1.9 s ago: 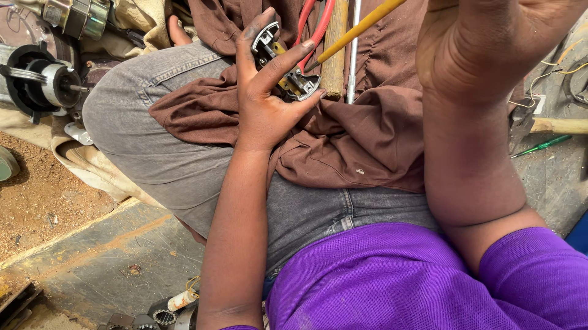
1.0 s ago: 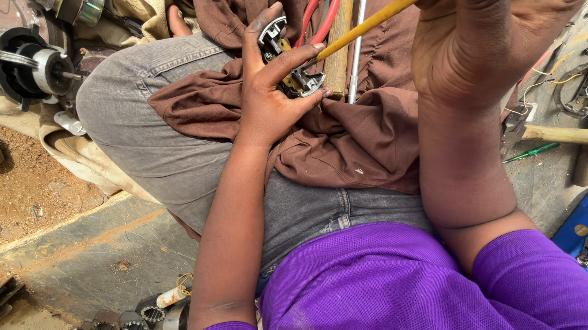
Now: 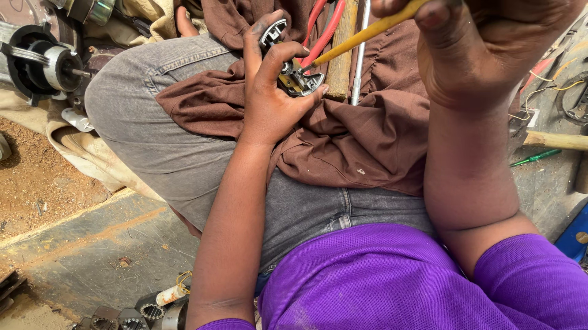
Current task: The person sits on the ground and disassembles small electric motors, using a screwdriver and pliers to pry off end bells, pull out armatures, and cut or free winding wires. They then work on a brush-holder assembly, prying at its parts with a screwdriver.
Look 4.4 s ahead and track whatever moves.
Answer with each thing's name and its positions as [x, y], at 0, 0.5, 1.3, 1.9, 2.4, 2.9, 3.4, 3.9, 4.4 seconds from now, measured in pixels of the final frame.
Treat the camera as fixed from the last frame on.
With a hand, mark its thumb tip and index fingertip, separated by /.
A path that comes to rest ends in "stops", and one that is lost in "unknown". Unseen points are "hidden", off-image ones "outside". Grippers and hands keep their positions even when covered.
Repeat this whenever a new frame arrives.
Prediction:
long yellow screwdriver with green handle: [386, 23] [392, 17] [371, 30] [397, 27] [399, 29] [403, 28] [417, 19] [433, 34] [413, 7]
left hand: [327, 88]/[305, 54] [327, 86]/[316, 45] [325, 87]/[315, 56] [327, 84]/[316, 52] [328, 85]/[319, 59] [329, 85]/[320, 54] [323, 82]/[310, 56] [322, 85]/[312, 55] [324, 83]/[314, 51]
right hand: outside outside [404, 23]/[413, 16] [408, 20]/[422, 10] [403, 22]/[424, 6] [395, 24]/[419, 1] [383, 35]/[413, 6] [368, 59]/[394, 23] [391, 22]/outside

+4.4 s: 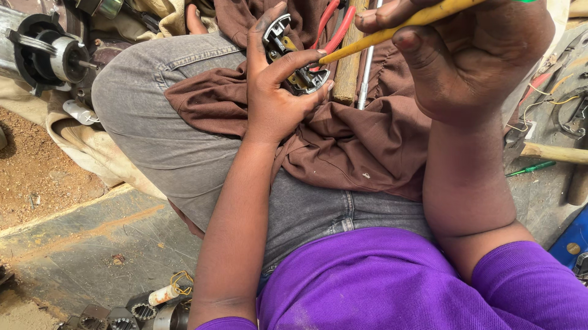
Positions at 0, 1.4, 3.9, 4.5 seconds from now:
metal brush-holder end bracket: [294, 57] [293, 59] [257, 163] [249, 159]
long yellow screwdriver with green handle: [427, 16] [450, 12] [479, 105] [444, 110]
left hand: [329, 86]/[322, 55] [325, 82]/[322, 57] [296, 162]/[238, 123] [284, 174]/[268, 145]
right hand: [404, 29]/outside [390, 36]/outside outside [547, 108]/[533, 119]

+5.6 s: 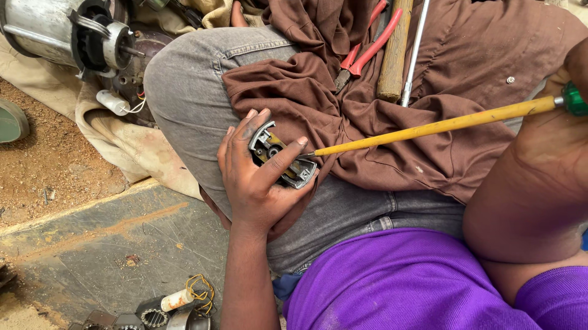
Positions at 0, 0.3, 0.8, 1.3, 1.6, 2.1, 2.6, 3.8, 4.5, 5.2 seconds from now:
metal brush-holder end bracket: [281, 157] [282, 155] [285, 151] [281, 148] [281, 148] [278, 151] [273, 148] [276, 148] [277, 149] [283, 148]
long yellow screwdriver with green handle: [478, 118] [475, 116] [471, 137] [450, 166] [458, 120] [448, 127] [451, 88] [456, 128] [460, 119] [457, 119]
left hand: [314, 171]/[301, 140] [314, 171]/[304, 144] [317, 166]/[303, 142] [311, 165]/[298, 150] [312, 164]/[297, 147] [306, 157]/[277, 144] [304, 159]/[276, 143] [311, 163]/[269, 132] [314, 160]/[271, 122] [318, 158]/[278, 120]
right hand: [570, 121]/[568, 137] [568, 118]/[569, 138] [564, 151]/[571, 170] [551, 149]/[564, 172] [549, 147]/[567, 170] [564, 135]/[585, 156] [562, 114]/[581, 128] [584, 117]/[578, 110] outside/[586, 92] outside/[558, 81]

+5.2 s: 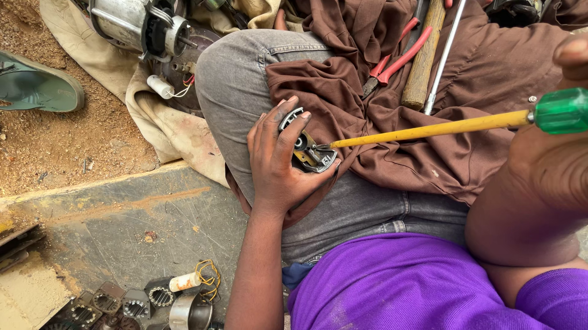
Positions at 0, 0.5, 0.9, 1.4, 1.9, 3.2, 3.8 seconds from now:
metal brush-holder end bracket: [307, 144] [306, 143] [304, 143] [304, 141] [297, 137] [296, 130] [299, 127]
long yellow screwdriver with green handle: [478, 124] [477, 110] [467, 138] [463, 127] [406, 64] [424, 76] [448, 76]
left hand: [338, 159]/[306, 115] [338, 158]/[306, 113] [335, 162]/[304, 113] [335, 161]/[305, 111] [338, 160]/[298, 114] [334, 153]/[318, 124] [334, 150]/[308, 118]
right hand: outside/[578, 90] [586, 145]/[552, 82] [503, 154]/[489, 116] [468, 145]/[495, 84] [436, 22]/[429, 17] [453, 56]/[512, 6] [448, 84]/[459, 50]

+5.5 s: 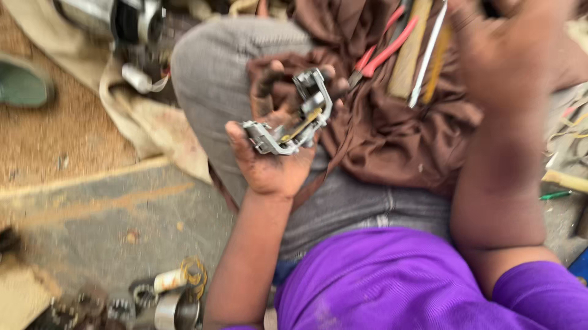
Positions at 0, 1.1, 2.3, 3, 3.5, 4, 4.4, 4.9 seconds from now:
metal brush-holder end bracket: [292, 117] outside outside outside outside outside outside outside
left hand: [213, 130]/[263, 66] outside outside outside [391, 1]/outside [392, 1]/outside outside outside
right hand: [450, 47]/outside outside outside outside outside outside outside [447, 1]/outside

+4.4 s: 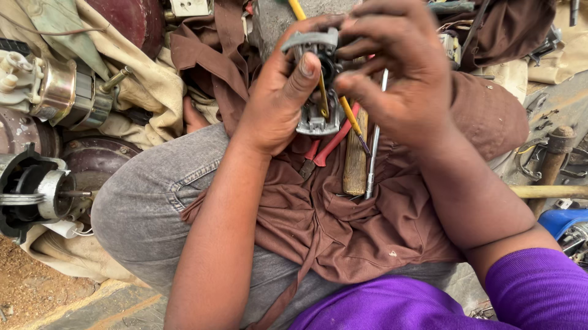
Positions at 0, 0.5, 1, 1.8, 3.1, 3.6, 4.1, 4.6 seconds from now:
metal brush-holder end bracket: [318, 81] [257, 22] [252, 34] [246, 42] [263, 67] [239, 65] [226, 47] [233, 42]
red-handled cutting pliers: outside outside [386, 7] [332, 86] [310, 98] [307, 112] [322, 105] [287, 117]
left hand: [305, 60]/[330, 17] [290, 40]/outside outside [205, 22]/outside [231, 71]/[257, 13] [186, 58]/[237, 10] [145, 40]/outside [148, 46]/[201, 20]
right hand: [352, 74]/[371, 31] [385, 49]/[392, 29] [394, 21]/[401, 5] [333, 114]/[315, 83] [294, 128]/[312, 106] [327, 123]/[292, 113] [317, 125]/[308, 108] [300, 140]/[277, 149]

